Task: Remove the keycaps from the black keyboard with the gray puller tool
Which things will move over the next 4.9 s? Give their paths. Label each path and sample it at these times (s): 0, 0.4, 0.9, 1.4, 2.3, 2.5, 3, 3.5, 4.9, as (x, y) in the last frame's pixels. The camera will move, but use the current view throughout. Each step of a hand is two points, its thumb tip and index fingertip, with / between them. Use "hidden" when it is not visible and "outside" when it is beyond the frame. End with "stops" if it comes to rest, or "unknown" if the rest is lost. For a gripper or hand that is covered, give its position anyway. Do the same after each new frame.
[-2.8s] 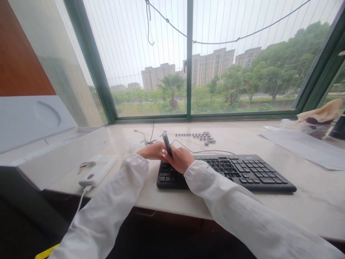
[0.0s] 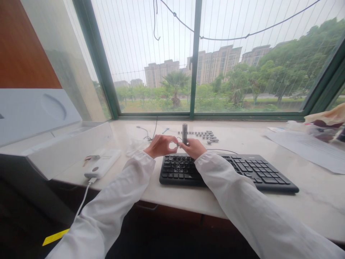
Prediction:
gray keycap puller tool: (185, 135) (186, 135) (192, 131) (189, 132) (199, 126) stops
small black keycap: (178, 145) (178, 143) (172, 142) (172, 143) (172, 130) (174, 130) (176, 132) stops
left hand: (176, 146)/(177, 144) (176, 145)/(177, 143) (169, 143)/(169, 142) (170, 144)/(172, 144) (170, 133)/(170, 131) (174, 132)/(173, 130) (176, 134)/(175, 132) (176, 134)/(175, 132) (169, 132)/(174, 133)
right hand: (179, 143)/(181, 147) (182, 142)/(182, 146) (188, 137)/(188, 141) (186, 139)/(187, 141) (199, 133)/(201, 136) (199, 133)/(201, 137) (199, 134)/(200, 137) (199, 134)/(200, 137) (196, 132)/(196, 133)

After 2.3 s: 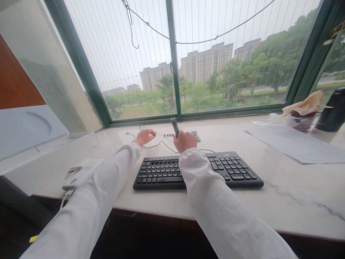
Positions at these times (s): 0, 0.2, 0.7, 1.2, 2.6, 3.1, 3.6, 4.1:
gray keycap puller tool: (176, 129) (175, 129) (174, 128) (174, 129) (173, 130) (164, 140) (158, 143) (158, 145)
small black keycap: (154, 135) (158, 134) (161, 135) stops
left hand: (154, 137)/(155, 135) (159, 135)/(159, 134) (163, 137)/(162, 135) (162, 137)/(162, 135) (148, 137)/(154, 138) (147, 164)/(148, 162) stops
right hand: (176, 135)/(179, 138) (176, 136)/(179, 139) (176, 136)/(179, 139) (176, 136)/(179, 139) (172, 135)/(175, 136) (156, 146)/(160, 151) (151, 150)/(155, 158) (151, 151)/(157, 161)

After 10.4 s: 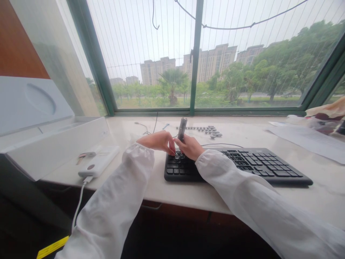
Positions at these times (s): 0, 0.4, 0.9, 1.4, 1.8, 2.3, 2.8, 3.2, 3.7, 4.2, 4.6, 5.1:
gray keycap puller tool: (182, 130) (184, 131) (183, 131) (184, 131) (184, 131) (183, 132) (180, 133) (180, 133) (182, 132) (177, 134) stops
left hand: (174, 155)/(174, 152) (173, 155)/(175, 154) (174, 155)/(175, 154) (174, 155)/(175, 154) (172, 155)/(175, 154) (173, 155)/(175, 154) (175, 155)/(172, 153) (172, 155)/(173, 154) (173, 155)/(172, 154) (172, 154)/(169, 153) (173, 154)/(167, 152) (172, 155)/(171, 152)

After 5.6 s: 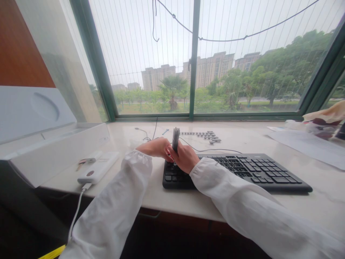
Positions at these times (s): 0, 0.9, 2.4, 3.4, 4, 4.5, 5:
gray keycap puller tool: (175, 141) (182, 133) (179, 137) (179, 137) (182, 138) (178, 139) (177, 138)
left hand: (171, 161)/(168, 158) (172, 162)/(173, 159) stops
right hand: (169, 147)/(173, 146) (176, 141)/(177, 147) (173, 145)/(175, 149) (173, 145)/(174, 148) (175, 146)/(177, 152) (171, 148)/(173, 149) (171, 146)/(173, 150)

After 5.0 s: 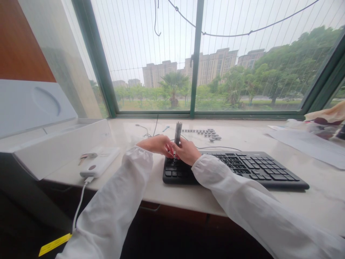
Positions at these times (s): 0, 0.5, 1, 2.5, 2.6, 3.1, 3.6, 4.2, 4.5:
gray keycap puller tool: (178, 135) (180, 135) (175, 136) (174, 138) (175, 139) (175, 138) (186, 126) (185, 131) (184, 131)
right hand: (171, 143)/(174, 147) (174, 143)/(175, 150) (169, 145)/(170, 143) (169, 145)/(172, 144) (169, 145)/(172, 144) (169, 145)/(173, 144) (179, 132)/(182, 131) (180, 138)/(181, 144) (177, 138)/(178, 140)

